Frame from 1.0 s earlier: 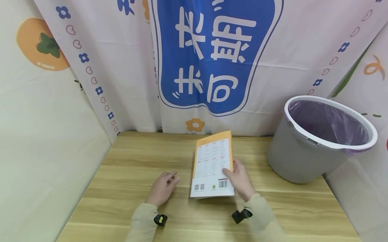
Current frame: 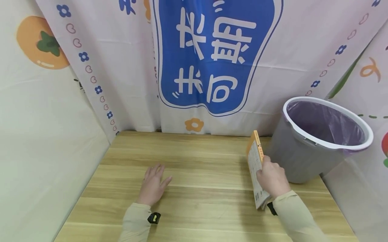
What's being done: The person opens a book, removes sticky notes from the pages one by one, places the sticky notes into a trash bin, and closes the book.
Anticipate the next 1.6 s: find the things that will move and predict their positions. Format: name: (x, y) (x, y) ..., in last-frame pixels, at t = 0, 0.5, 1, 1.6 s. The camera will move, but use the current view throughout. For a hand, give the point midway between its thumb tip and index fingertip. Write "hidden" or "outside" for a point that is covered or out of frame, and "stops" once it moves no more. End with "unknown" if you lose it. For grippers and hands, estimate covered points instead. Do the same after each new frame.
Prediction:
paperback book with orange and white cover: (257, 170) (226, 169) (216, 174) (207, 177)
right hand: (256, 164) (216, 167) (192, 179) (187, 185)

